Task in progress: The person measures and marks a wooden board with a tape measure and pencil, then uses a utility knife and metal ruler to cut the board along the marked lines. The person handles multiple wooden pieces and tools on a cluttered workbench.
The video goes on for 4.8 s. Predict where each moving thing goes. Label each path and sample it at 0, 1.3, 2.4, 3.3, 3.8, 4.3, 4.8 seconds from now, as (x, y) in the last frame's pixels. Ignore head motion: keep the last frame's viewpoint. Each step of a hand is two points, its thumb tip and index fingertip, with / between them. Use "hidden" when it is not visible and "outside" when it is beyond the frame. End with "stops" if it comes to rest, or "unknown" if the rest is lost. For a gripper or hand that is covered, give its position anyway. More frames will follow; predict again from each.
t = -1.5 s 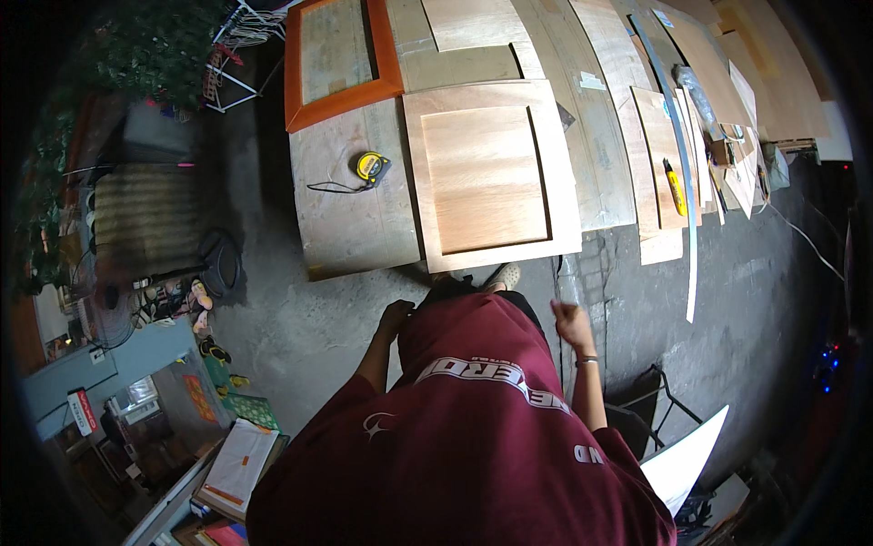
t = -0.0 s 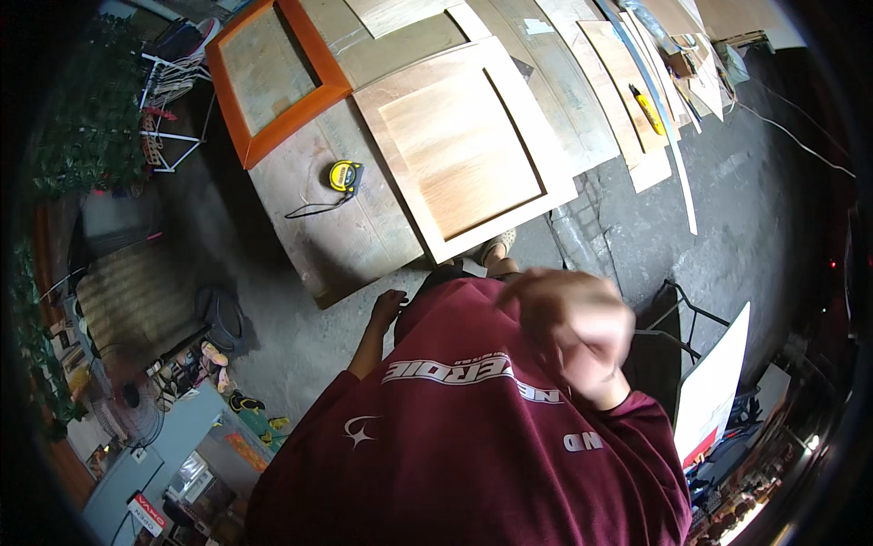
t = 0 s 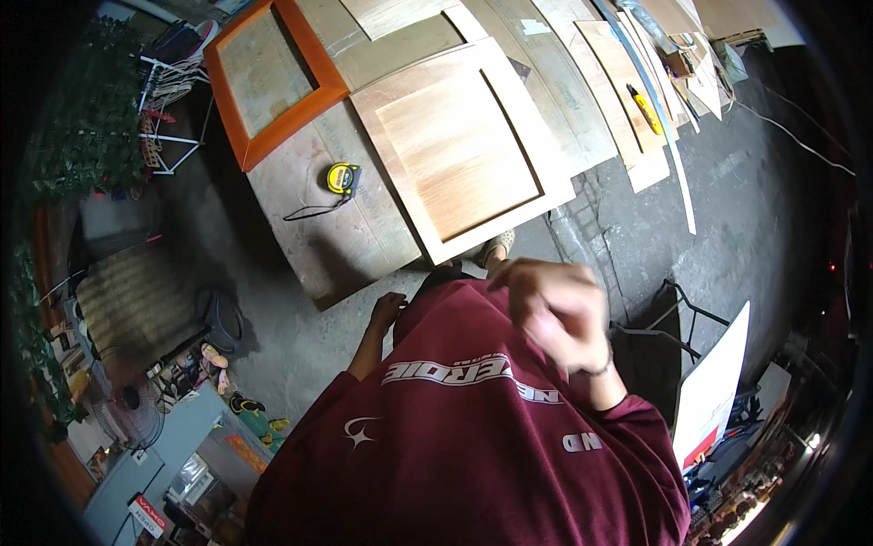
light wooden frame: (460, 152) (460, 152) (460, 152) (500, 85) (528, 72) (530, 79) (528, 79)
left hand: (401, 295)/(404, 298) (474, 270)/(467, 272) (411, 265)/(415, 260) (494, 215)/(482, 191) (523, 180)/(512, 158) (532, 174)/(515, 152) (531, 174)/(515, 152)
right hand: (531, 317)/(535, 328) (599, 256)/(592, 265) (563, 197)/(552, 202) (653, 155)/(652, 147) (701, 192)/(707, 174) (711, 203)/(720, 189) (712, 201)/(720, 187)

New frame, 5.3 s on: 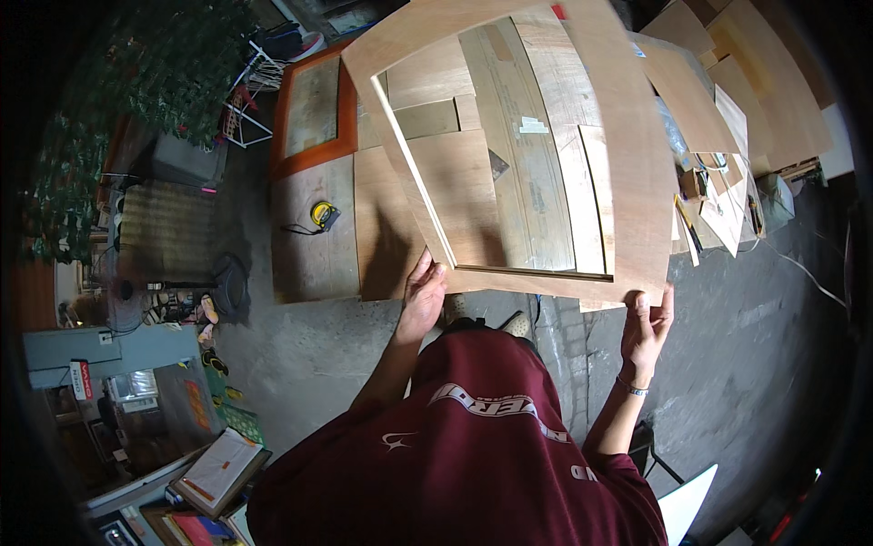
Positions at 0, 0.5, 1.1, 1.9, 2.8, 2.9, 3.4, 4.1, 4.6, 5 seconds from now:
light wooden frame: (511, 150) (537, 151) (527, 154) (544, 154) (555, 171) (554, 171) (545, 157) (444, 217) (436, 220) (436, 214)
long metal ruler: (639, 199) (639, 199) (639, 199) (639, 199) (639, 199) (639, 199) (639, 199) (639, 199) (639, 199) (638, 179)
narrow plywood strip: (606, 195) (606, 195) (606, 195) (606, 195) (606, 195) (606, 195) (606, 195) (606, 195) (606, 195) (636, 194)
left hand: (441, 269)/(435, 241) (426, 277)/(420, 242) (415, 282)/(407, 246) (407, 291)/(393, 243) (422, 330)/(411, 272) (425, 332)/(413, 273) (420, 279)/(407, 244) (365, 284)/(365, 270) (364, 283)/(359, 276) (419, 255)/(415, 246)
right hand: (639, 296)/(645, 280) (633, 301)/(645, 277) (624, 305)/(631, 281) (629, 295)/(626, 275) (624, 299)/(617, 278) (625, 299)/(617, 278) (619, 295)/(615, 276) (508, 285)/(503, 287) (635, 314)/(642, 315) (638, 315)/(647, 323)

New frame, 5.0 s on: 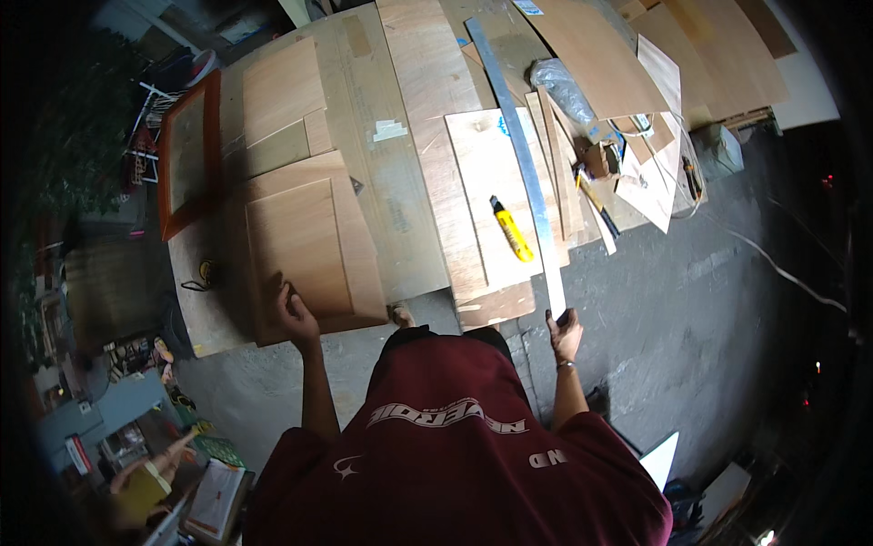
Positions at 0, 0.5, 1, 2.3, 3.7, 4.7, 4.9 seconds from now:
long metal ruler: (529, 167) (641, 191) (617, 180) hidden (599, 219) stops
yellow utility knife: (511, 229) (523, 225) (416, 223) (392, 219) stops
small plywood piece with blue sticker: (501, 195) (501, 195) (501, 195) (486, 110) (679, 124) stops
large plywood sheet with blue sticker: (593, 57) (593, 57) (593, 57) (593, 57) (593, 57) (540, 43) (476, 87)
narrow plywood strip: (529, 184) (553, 158) (561, 155) stops
left hand: (295, 294)/(291, 285) (514, 239)/(484, 223) (417, 242)/(396, 235) (339, 323)/(342, 318) (464, 238)/(453, 235) (385, 304)/(383, 306) (366, 267)/(372, 262)
right hand: (549, 313)/(562, 320) (576, 297)/(586, 302) (606, 278)/(618, 277) (552, 160)/(546, 157) (678, 159)/(678, 163) (581, 105)/(574, 101) (594, 142)/(583, 136)

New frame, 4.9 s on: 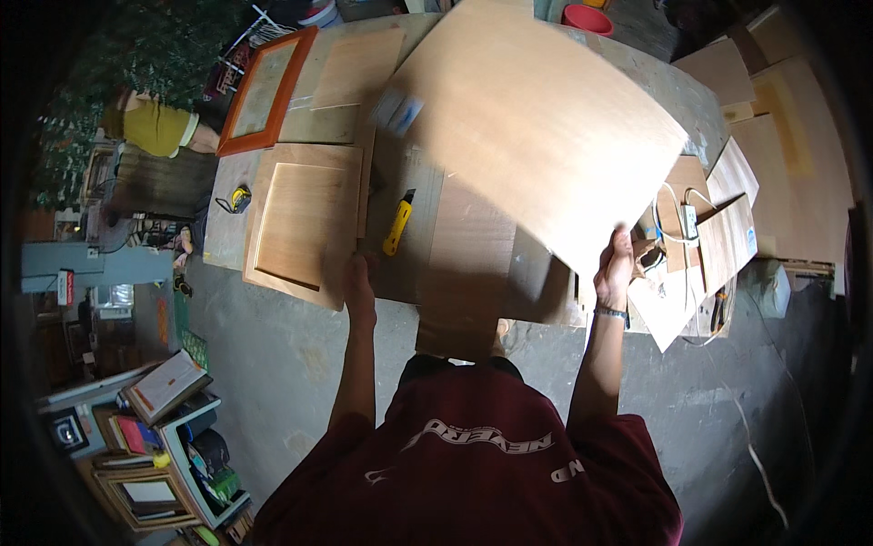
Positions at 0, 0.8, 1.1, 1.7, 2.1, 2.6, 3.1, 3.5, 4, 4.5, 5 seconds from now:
light wooden frame: (301, 222) (301, 222) (301, 222) (301, 222) (301, 222) (301, 222) (299, 226) (290, 232) (245, 166) (271, 135) (271, 135)
plain plywood backing panel: (296, 225) (296, 225) (296, 225) (296, 225) (296, 225) (296, 225) (296, 229) (286, 233) (240, 166) (267, 136) (267, 136)
yellow utility knife: (398, 222) hidden hidden (495, 232) (622, 227) stops
large plywood sheet with blue sticker: (525, 130) (360, 195) (287, 197) (277, 215) (447, 258) (463, 269) (468, 262) (477, 264) (469, 257) (460, 261) (442, 269)
left hand: (357, 257)/(367, 255) (276, 281)/(292, 262) (230, 291)/(238, 271) (229, 310)/(234, 292) (361, 307)/(376, 298) (395, 322)/(404, 329) (318, 292)/(325, 288) (299, 293)/(303, 283) (268, 223)/(260, 213) (271, 180)/(266, 181) (250, 213)/(235, 199)
right hand: (620, 227)/(614, 218) (505, 251)/(498, 254) (418, 245)/(436, 234) (492, 255)/(517, 243) (630, 245)/(638, 246) (604, 271)/(615, 263) (625, 285)/(631, 275) (574, 324)/(573, 341) (584, 326)/(573, 349) (563, 329)/(557, 344) (532, 317)/(540, 324)

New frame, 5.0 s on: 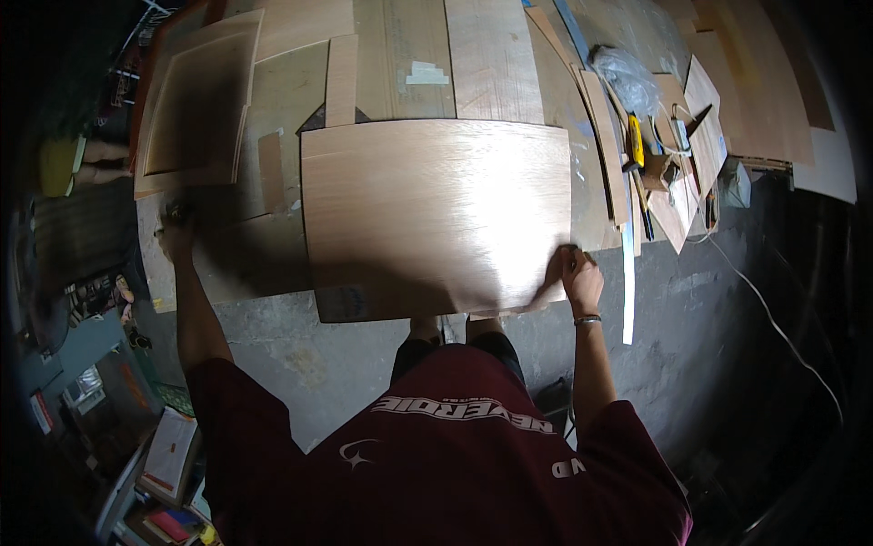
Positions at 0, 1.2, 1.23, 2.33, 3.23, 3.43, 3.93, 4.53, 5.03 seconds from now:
yellow and black tape measure: (175, 216) (494, 245) (492, 238) (380, 140) (376, 142) (312, 155) (340, 177) stops
orange pencil: hidden hidden hidden (625, 180) (527, 149) (535, 147) (503, 162) (442, 174) (440, 174)
left hand: (182, 229)/(159, 218) (476, 264)/(454, 244) (480, 260)/(451, 240) (375, 143)/(333, 144) (390, 145)/(347, 142) (328, 160)/(286, 165) (369, 178)/(321, 177) stops
right hand: (564, 246)/(569, 251) (517, 269)/(513, 233) (518, 263)/(517, 226) (651, 172)/(618, 159) (513, 140)/(514, 136) (523, 140)/(524, 135) (492, 153)/(491, 148) (418, 169)/(412, 172) (414, 168)/(408, 171)

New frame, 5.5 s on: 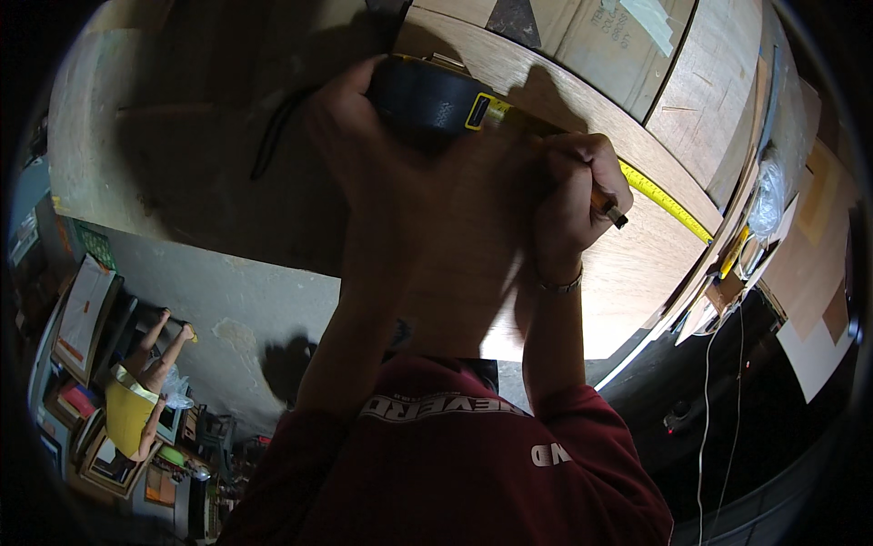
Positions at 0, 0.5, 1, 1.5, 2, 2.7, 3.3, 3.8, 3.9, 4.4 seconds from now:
yellow and black tape measure: (431, 97) (432, 93) (435, 84) (375, 291) (367, 277) (376, 279) (377, 279) (377, 282) (376, 281) (359, 284)
orange pencil: (602, 203) (603, 203) (628, 187) (545, 354) (493, 333) (491, 338) (492, 338) (496, 334) (514, 340) hidden
left hand: (481, 117)/(380, 65) (479, 115)/(382, 65) (482, 107)/(398, 64) (412, 281)/(343, 275) (403, 275)/(336, 263) (409, 281)/(340, 267) (411, 281)/(340, 264) (413, 281)/(341, 265) (411, 278)/(340, 265) (397, 277)/(326, 266)
right hand: (568, 157)/(545, 151) (568, 154)/(545, 146) (642, 189)/(636, 159) (530, 341)/(541, 330) (473, 309)/(461, 305) (471, 307)/(456, 300) (473, 307)/(457, 300) (474, 299)/(461, 298) (501, 313)/(491, 303) (703, 190)/(716, 183)

